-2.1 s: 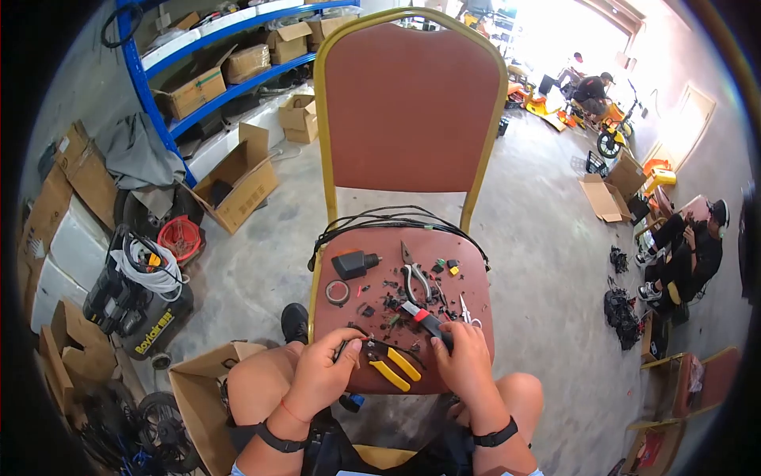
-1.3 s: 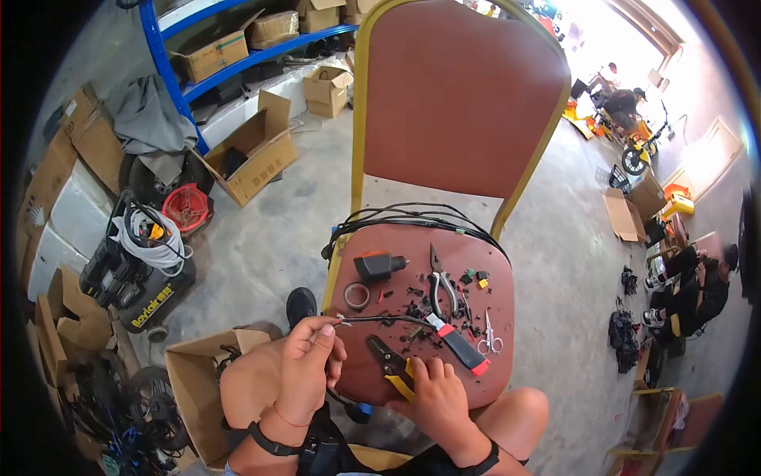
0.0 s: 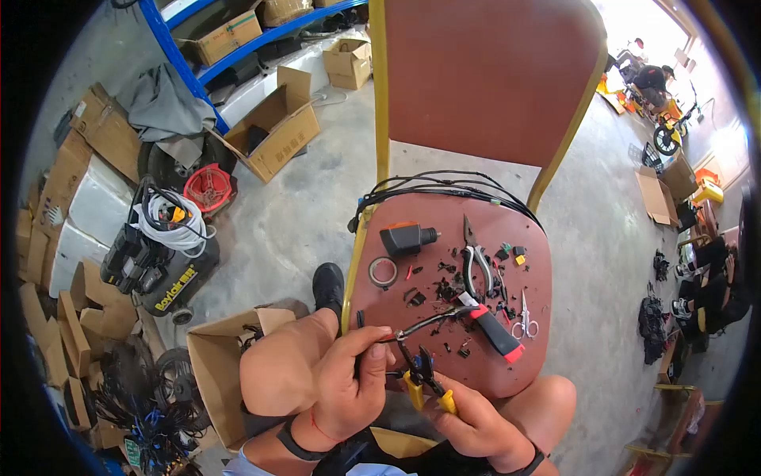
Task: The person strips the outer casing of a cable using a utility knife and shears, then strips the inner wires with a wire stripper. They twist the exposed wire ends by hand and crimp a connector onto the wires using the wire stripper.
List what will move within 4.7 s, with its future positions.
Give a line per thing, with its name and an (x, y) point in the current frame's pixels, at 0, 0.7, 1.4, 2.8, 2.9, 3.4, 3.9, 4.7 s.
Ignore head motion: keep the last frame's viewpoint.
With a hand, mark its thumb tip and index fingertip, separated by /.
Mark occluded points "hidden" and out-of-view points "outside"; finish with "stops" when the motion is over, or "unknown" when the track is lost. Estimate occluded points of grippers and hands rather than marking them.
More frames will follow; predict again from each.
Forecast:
yellow-handled wire stripper: (423, 378) (460, 389) (470, 378) (462, 369) stops
black cable with blue connector: (371, 357) (408, 367) (425, 363) stops
left hand: (379, 348)/(381, 331) (408, 362)/(406, 347) (427, 360)/(425, 347) (426, 361)/(424, 350) (425, 361)/(421, 349) (423, 363)/(420, 352) (420, 362)/(414, 351) (418, 362)/(413, 353)
right hand: (434, 414)/(420, 373) (449, 426)/(438, 375) (451, 411)/(457, 360) (453, 407)/(445, 360) (453, 406)/(444, 360) (442, 401)/(432, 374) (436, 393)/(431, 384) (440, 389)/(441, 368)

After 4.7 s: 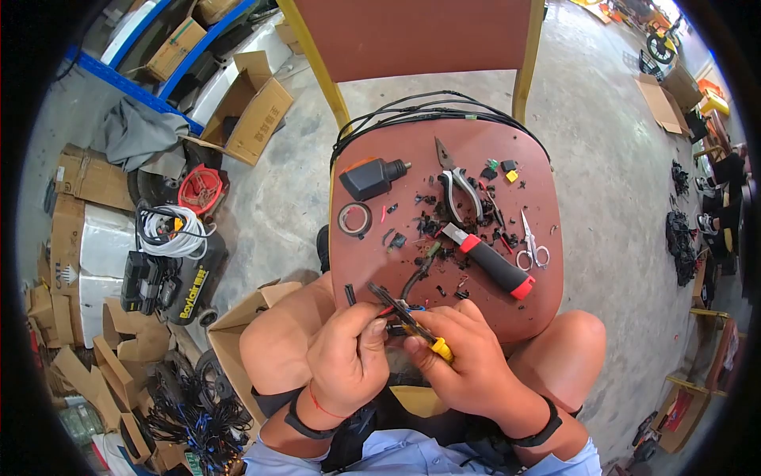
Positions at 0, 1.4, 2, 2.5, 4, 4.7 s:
yellow-handled wire stripper: (415, 326) (411, 330) (410, 323) (421, 320) (438, 331) (481, 272)
black cable with blue connector: (389, 324) (397, 325) (395, 317) (405, 314) (397, 323) (385, 327)
left hand: (375, 319)/(370, 308) (379, 321)/(374, 312) (387, 314)/(385, 307) (399, 317)/(398, 303) (391, 344)/(402, 324) (368, 327)/(374, 313)
right hand: (415, 348)/(414, 321) (416, 352)/(423, 337) (414, 349)/(414, 317) (417, 348)/(419, 314) (419, 362)/(424, 324) (461, 304)/(452, 287)

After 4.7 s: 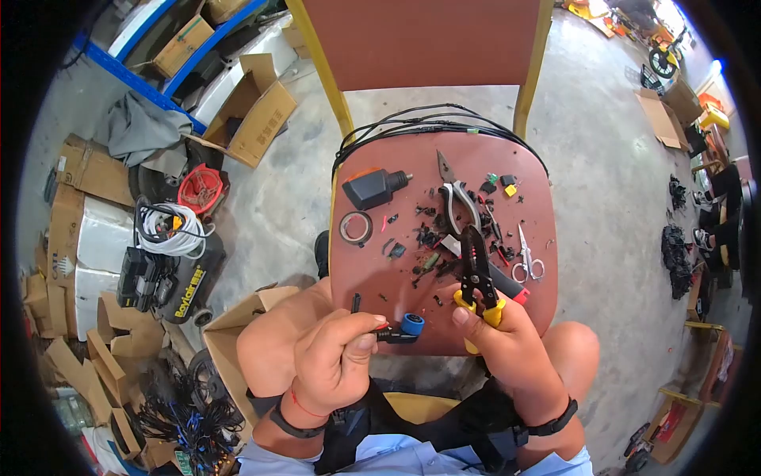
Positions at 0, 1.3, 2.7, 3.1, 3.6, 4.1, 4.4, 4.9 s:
yellow-handled wire stripper: (478, 283) (450, 237) (469, 244) (488, 239) stops
black cable with blue connector: (385, 334) (315, 360) (326, 345) (406, 393) (606, 370) (620, 315) (612, 343) (612, 380)
left hand: (369, 334)/(374, 320) (319, 377)/(323, 368) (325, 350)/(326, 335) (385, 403)/(410, 375) (592, 397)/(625, 350) (630, 309)/(616, 279) (599, 322)/(594, 301) (610, 367)/(612, 350)
right hand: (458, 314)/(449, 298) (426, 288)/(406, 247) (454, 274)/(485, 244) (417, 427)/(413, 386) (612, 362)/(608, 357) (626, 312)/(623, 305) (622, 340)/(620, 328) (638, 366)/(636, 362)

